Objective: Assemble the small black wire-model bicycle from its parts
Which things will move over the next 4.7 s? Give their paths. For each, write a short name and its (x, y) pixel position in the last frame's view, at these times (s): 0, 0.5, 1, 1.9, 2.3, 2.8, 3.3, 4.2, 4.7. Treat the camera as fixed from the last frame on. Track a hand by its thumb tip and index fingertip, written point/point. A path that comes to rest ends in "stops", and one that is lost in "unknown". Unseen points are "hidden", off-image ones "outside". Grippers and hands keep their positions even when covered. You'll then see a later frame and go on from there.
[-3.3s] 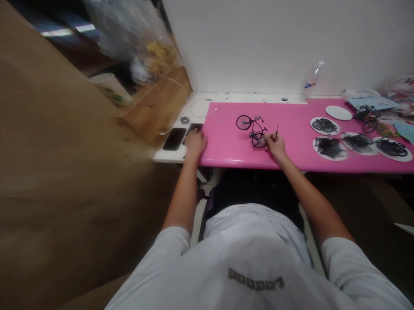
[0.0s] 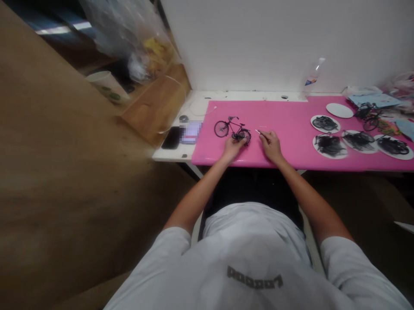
small dark screwdriver: (262, 134) (256, 141) (256, 141) (255, 143) (255, 143) (256, 143) (255, 141) (258, 143) (259, 144)
right hand: (260, 134)/(257, 131) (253, 143)/(249, 139) (253, 143)/(249, 140) (252, 144)/(252, 144) (252, 143)/(253, 144) (252, 142)/(256, 146) (253, 143)/(252, 142) (254, 142)/(252, 141) (253, 142)/(254, 139)

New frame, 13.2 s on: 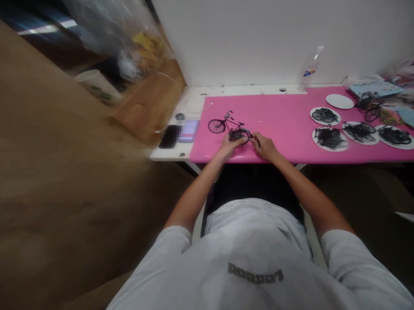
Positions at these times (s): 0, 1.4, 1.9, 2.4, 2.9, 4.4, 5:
small dark screwdriver: (256, 139) (259, 136) (261, 133) (258, 128) (258, 135) (255, 138) (254, 139)
right hand: (250, 140)/(249, 138) (252, 137)/(253, 138) (252, 135)/(255, 133) (258, 133)/(253, 129) (253, 135)/(255, 136) (251, 141)/(249, 138) (250, 140)/(250, 140)

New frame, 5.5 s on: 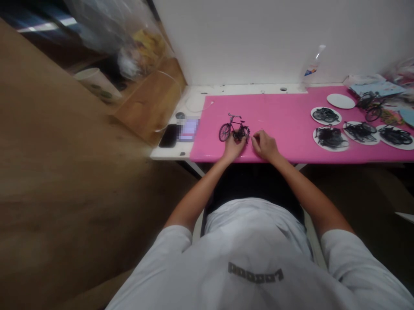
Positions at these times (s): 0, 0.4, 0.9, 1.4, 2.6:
right hand: (251, 138)/(253, 136) (251, 137)/(253, 139) (252, 138)/(254, 138) (252, 136)/(256, 141) (259, 131)/(260, 135)

